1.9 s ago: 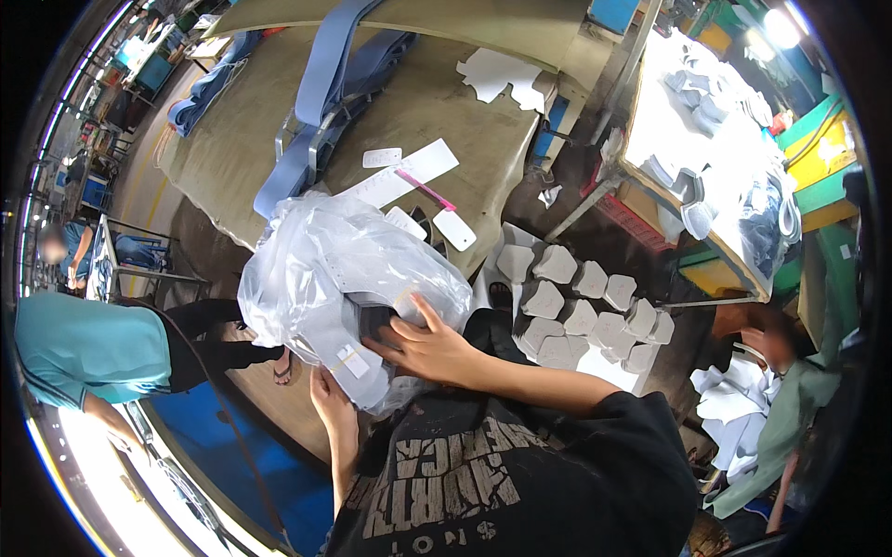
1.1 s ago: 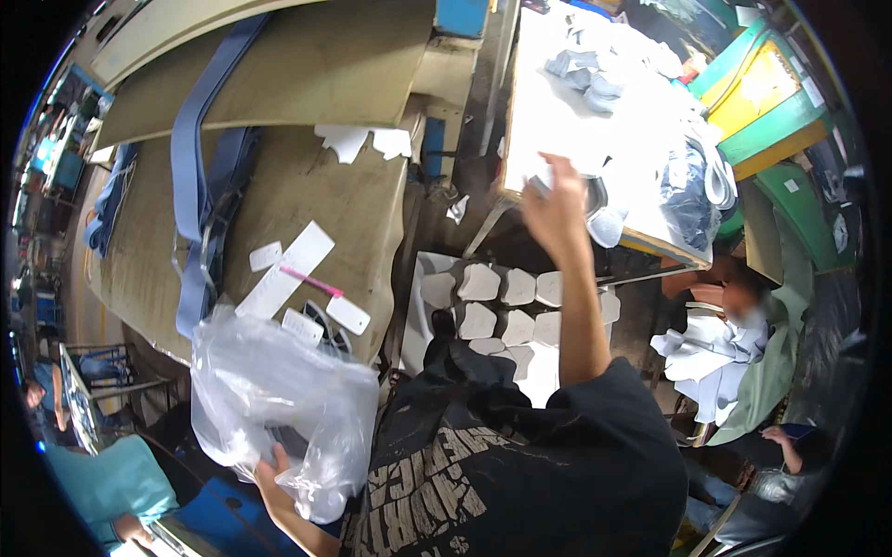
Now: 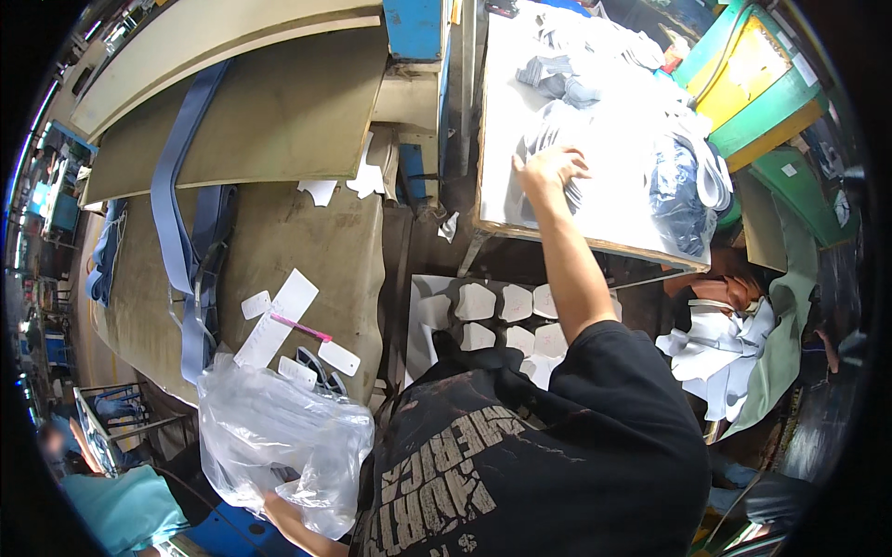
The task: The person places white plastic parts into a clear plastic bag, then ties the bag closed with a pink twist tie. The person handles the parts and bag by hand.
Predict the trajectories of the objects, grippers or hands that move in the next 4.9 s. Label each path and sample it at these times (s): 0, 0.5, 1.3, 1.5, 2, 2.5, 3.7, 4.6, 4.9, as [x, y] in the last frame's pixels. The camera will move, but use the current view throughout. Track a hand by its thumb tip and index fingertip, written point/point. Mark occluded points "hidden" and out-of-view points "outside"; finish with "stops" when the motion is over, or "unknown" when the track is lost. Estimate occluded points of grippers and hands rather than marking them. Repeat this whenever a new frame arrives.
clear plastic bag: [283, 446] [289, 442] [262, 439] [257, 440] [253, 443] [264, 458] [270, 423] [291, 445] [291, 432]
bundle of large U-shaped white pieces: [555, 156] [581, 162] [451, 291] [336, 411] [303, 518] [274, 512] [263, 471] [268, 457] [268, 457]
left hand: [292, 480]/[276, 476] [302, 485]/[285, 480] [192, 455]/[174, 421] [187, 449]/[169, 413] [212, 483]/[215, 450] [141, 445]/[160, 407] [235, 479]/[212, 465] outside/[301, 539] [226, 479]/[188, 470]
right hand: [522, 162]/[570, 149] [557, 175]/[603, 168] [487, 323]/[461, 301] [380, 474]/[349, 385] [315, 550]/[308, 490] [282, 546]/[274, 473] [263, 453]/[265, 402] [307, 465]/[324, 432] [298, 535]/[270, 501]

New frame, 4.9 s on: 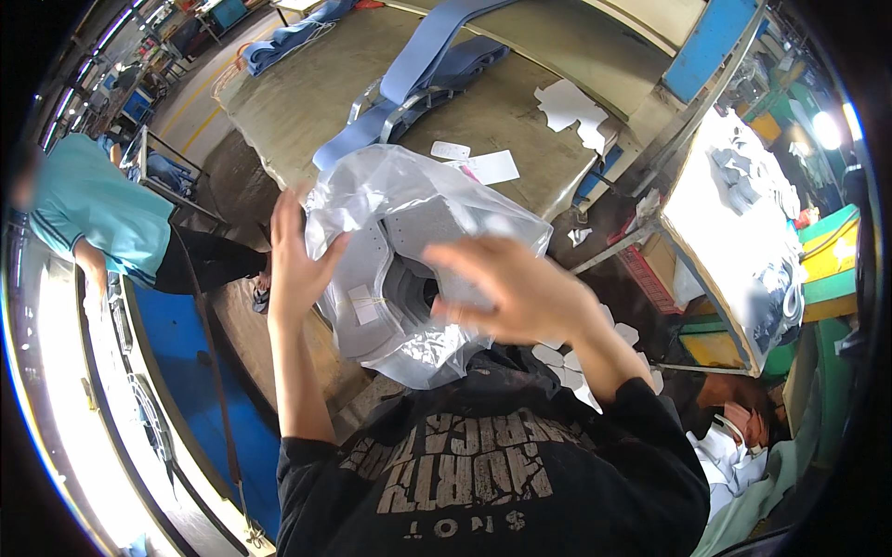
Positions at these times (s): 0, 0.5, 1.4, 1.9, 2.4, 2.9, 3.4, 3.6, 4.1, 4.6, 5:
clear plastic bag: [415, 258] [433, 238] [391, 252] [385, 253] [462, 214] [460, 177] stops
short bundle of small white pieces: [739, 198] [739, 198] [739, 198] [739, 198] [743, 187] [716, 213] stops
left hand: [336, 232]/[304, 188] [308, 112]/[335, 127] [345, 223]/[356, 219] [304, 242]/[308, 232] [455, 175]/[458, 180] [674, 208]/[680, 201] [676, 224]/[684, 205] stops
right hand: [438, 312]/[435, 257] [452, 395]/[465, 382] [643, 208]/[644, 192] [732, 193]/[752, 189] [740, 182]/[745, 165] [714, 229]/[724, 216] [733, 194]/[756, 191] [738, 198]/[758, 194] [719, 168]/[719, 152] [732, 182]/[744, 166] [736, 176]/[741, 186]

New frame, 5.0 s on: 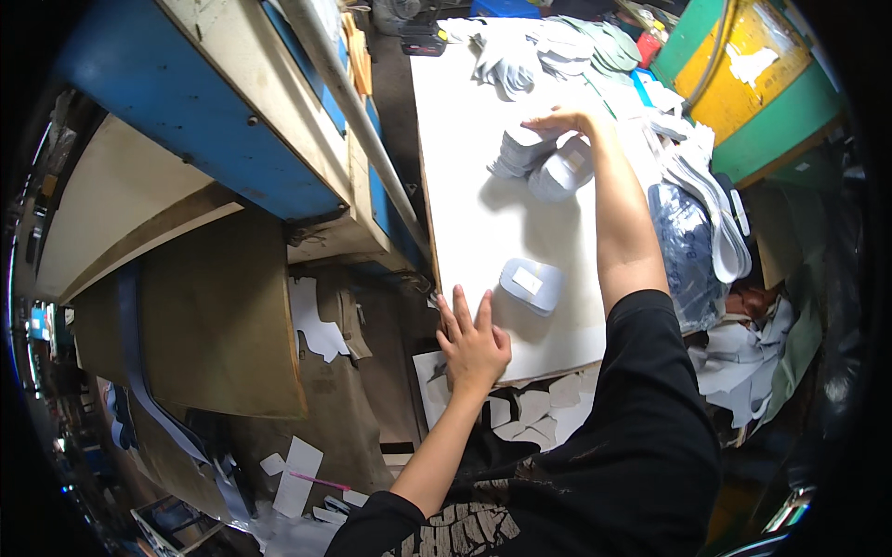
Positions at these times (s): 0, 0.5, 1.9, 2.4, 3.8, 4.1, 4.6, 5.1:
clear plastic bag: [295, 536] [295, 536] [295, 536] [295, 536] [342, 555] [343, 554] [345, 550] [340, 545]
tall bundle of small white pieces: [521, 148] [487, 166] outside outside outside outside outside outside
left hand: [493, 330]/[484, 293] [495, 335]/[486, 293] outside outside outside outside outside outside
right hand: [524, 132]/[541, 118] [473, 170]/[487, 136] outside outside outside outside outside outside

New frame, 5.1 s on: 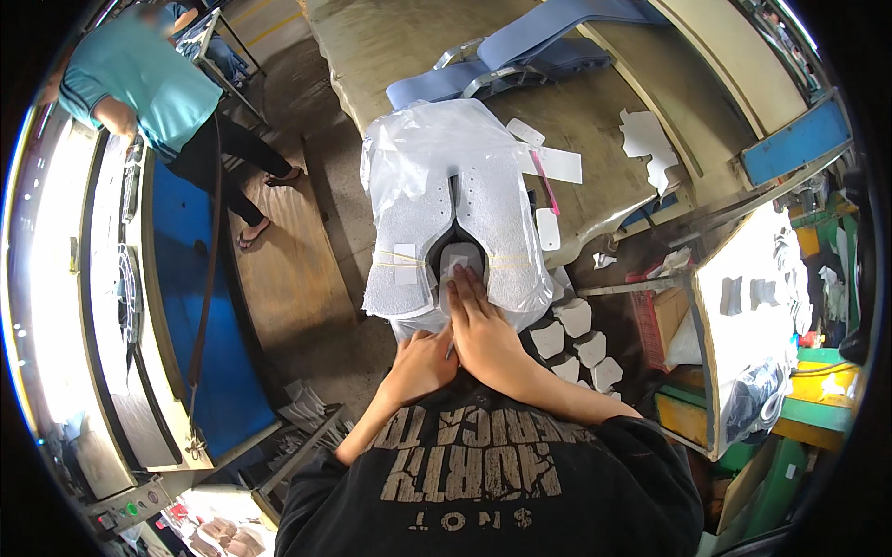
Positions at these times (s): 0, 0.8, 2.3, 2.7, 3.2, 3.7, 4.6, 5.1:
clear plastic bag: [453, 216] [454, 240] [469, 220] [465, 210] [480, 200] [483, 200] [472, 221] [472, 221]
tall bundle of small white pieces: [461, 272] [465, 309] hidden hidden hidden hidden hidden hidden
bundle of rounded white pieces: [765, 291] [765, 291] [765, 291] [765, 291] [765, 291] [754, 257] [828, 246] [506, 253]
left hand: [457, 356]/[451, 333] [474, 388]/[462, 381] [437, 270]/[435, 266] [441, 190]/[441, 206] [465, 181]/[467, 223] [476, 179]/[481, 229] [551, 281]/[540, 257] [506, 318]/[436, 222]
right hand: [456, 326]/[451, 282] [467, 362]/[466, 350] [553, 294]/[542, 287] [718, 312]/[715, 309] [766, 318]/[744, 331] [738, 259]/[756, 261] [811, 231]/[821, 223] [492, 266]/[558, 180]

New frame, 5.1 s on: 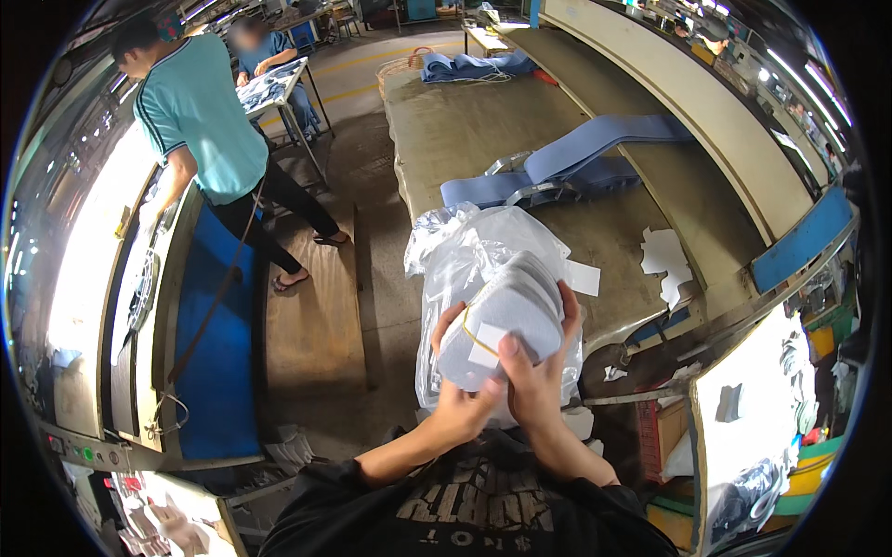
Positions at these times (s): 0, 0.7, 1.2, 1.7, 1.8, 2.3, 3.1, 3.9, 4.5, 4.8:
bundle of rounded white pieces: [502, 323] [509, 369] [514, 353] [490, 354] [491, 352] [492, 348] [494, 340] [494, 340] hidden hidden
short bundle of small white pieces: [733, 402] [733, 402] [733, 402] [733, 402] [733, 402] [733, 402] [733, 402] [698, 385] [491, 338] [496, 349]
left hand: [499, 380]/[461, 305] [518, 348]/[519, 328] [472, 323]/[499, 304] [469, 338]/[494, 320] [471, 339]/[494, 319] [455, 311]/[479, 294] [474, 388]/[484, 357] [478, 385]/[490, 361] [459, 393]/[467, 334] [480, 401]/[485, 343]
right hand: [495, 341]/[562, 286] [513, 391]/[512, 375] [519, 373]/[519, 374] [490, 370]/[504, 380] [487, 377]/[503, 382] [486, 306]/[473, 340] [707, 389]/[715, 389] [699, 378]/[704, 372] [478, 334]/[510, 293] [505, 321]/[514, 292]

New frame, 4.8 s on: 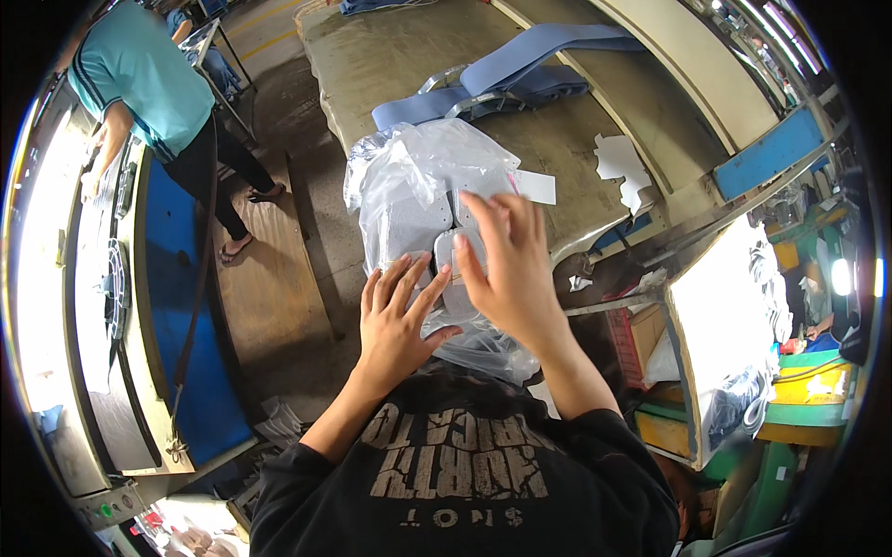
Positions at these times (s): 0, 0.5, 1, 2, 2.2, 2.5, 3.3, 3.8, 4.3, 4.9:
clear plastic bag: [439, 237] [439, 237] [439, 237] [439, 237] [439, 237] [439, 237] [439, 237] [439, 237] [457, 237] [465, 181]
bundle of large U-shaped white pieces: [435, 223] [435, 223] [435, 223] [435, 223] [435, 223] [435, 223] [435, 223] [435, 223] [435, 223] [461, 168]
short bundle of small white pieces: [454, 267] [454, 267] [454, 267] [454, 267] [454, 267] [454, 267] [454, 267] [454, 267] [454, 267] [543, 173]
white paper tag: [523, 246] [523, 246] [523, 246] [556, 222] [505, 283] [494, 305] [481, 303] [470, 288] [476, 283] [562, 168]
left hand: [454, 333]/[447, 268] [442, 319]/[406, 266] [408, 326]/[420, 292] [454, 298]/[452, 283] [453, 291]/[446, 283] [441, 283]/[440, 275] [435, 275]/[438, 269] [435, 269]/[435, 253] [432, 124]/[428, 130] [316, 49]/[325, 53]
right hand: [466, 240]/[472, 204] [397, 210]/[406, 192] [544, 179]/[541, 179] [561, 207]/[563, 189] [510, 285]/[512, 252] [486, 351]/[503, 285] [468, 338]/[494, 293] [445, 301]/[486, 286] [483, 376]/[510, 366] [673, 74]/[660, 143]

